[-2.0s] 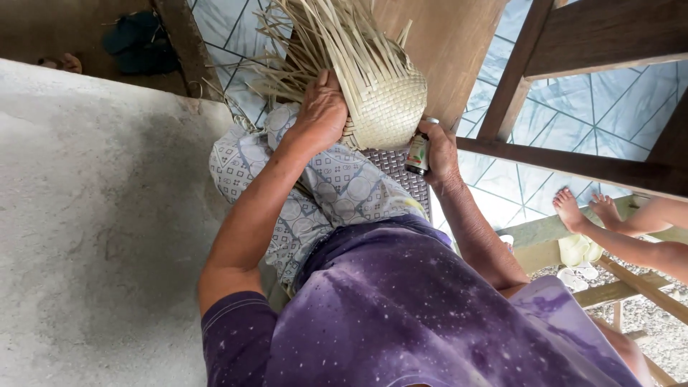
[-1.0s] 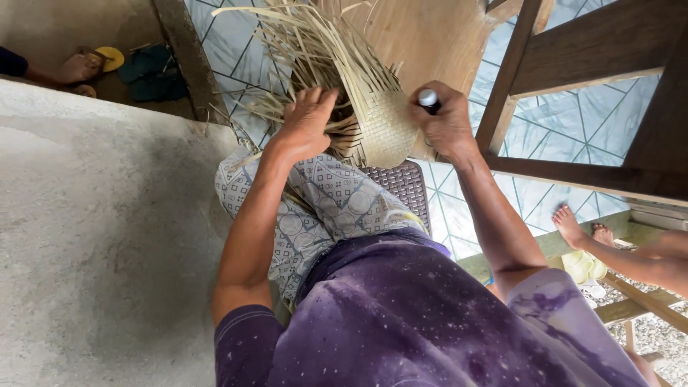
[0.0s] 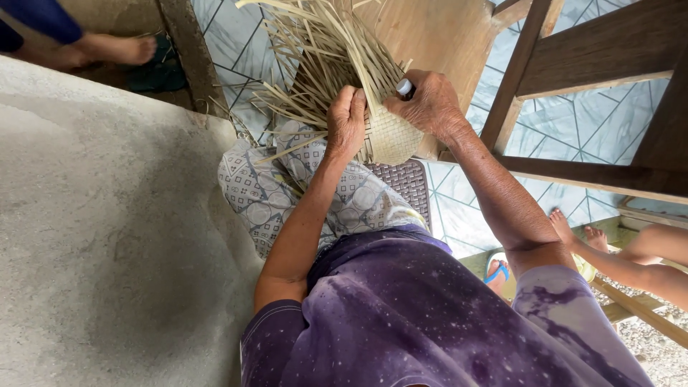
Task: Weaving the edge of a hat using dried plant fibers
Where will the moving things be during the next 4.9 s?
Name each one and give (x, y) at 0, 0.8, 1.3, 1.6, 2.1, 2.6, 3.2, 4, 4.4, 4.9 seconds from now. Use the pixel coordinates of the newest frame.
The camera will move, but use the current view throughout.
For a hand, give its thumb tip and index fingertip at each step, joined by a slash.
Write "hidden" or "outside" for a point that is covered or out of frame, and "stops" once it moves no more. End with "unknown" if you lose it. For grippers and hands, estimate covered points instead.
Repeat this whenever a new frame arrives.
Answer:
small dark glass bottle with white cap: (406, 91) (405, 95) (398, 99) (398, 102) (401, 116) (397, 117) (424, 115) (414, 124) (403, 79) (399, 78)
right hand: (388, 103)/(400, 99) (386, 113)/(401, 101) (383, 119)/(396, 97) (381, 122)/(397, 97) (384, 130)/(394, 115) (375, 132)/(392, 113) (407, 104)/(410, 97) (423, 111)/(413, 107) (413, 64)/(401, 66) (407, 65)/(395, 65)

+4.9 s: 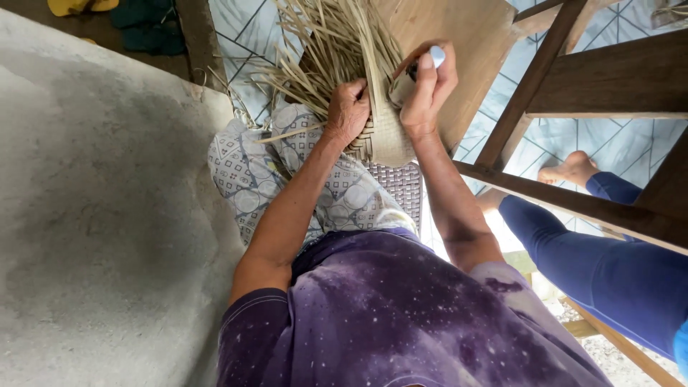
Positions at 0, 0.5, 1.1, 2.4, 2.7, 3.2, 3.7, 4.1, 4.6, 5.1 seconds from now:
small dark glass bottle with white cap: (414, 77) (408, 97) (404, 103) (391, 166) (393, 170) (398, 172) (415, 164) (415, 102) (421, 88) (421, 79)
left hand: (370, 85)/(367, 104) (376, 85)/(368, 105) (378, 87)/(375, 102) (375, 86)/(368, 105) (377, 83)/(367, 104) (376, 84)/(368, 105) (380, 84)/(377, 100) (382, 82)/(384, 96) stops
right hand: (425, 64)/(411, 62) (417, 93)/(408, 86) (412, 103)/(404, 92) (388, 163)/(387, 153) (391, 167)/(389, 153) (396, 169)/(392, 158) (420, 159)/(412, 148) (426, 93)/(414, 92) (433, 80)/(416, 80) (436, 68)/(421, 70)

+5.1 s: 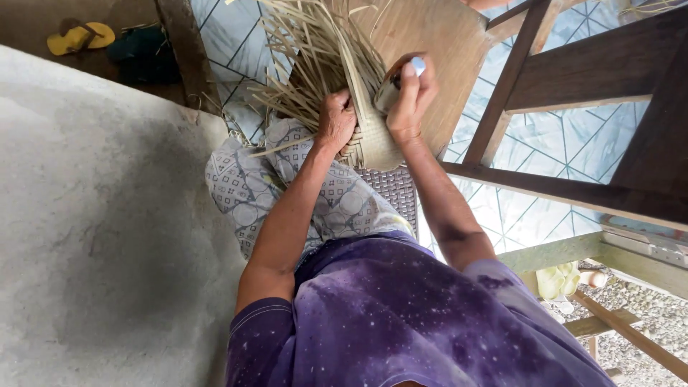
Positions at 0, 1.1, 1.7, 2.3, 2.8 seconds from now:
small dark glass bottle with white cap: (397, 85) (402, 75) (406, 78) (415, 92) (408, 70)
right hand: (409, 74)/(396, 77) (421, 55)/(402, 64) (423, 54)/(406, 68) (432, 70)/(415, 83) (420, 49)/(408, 62)

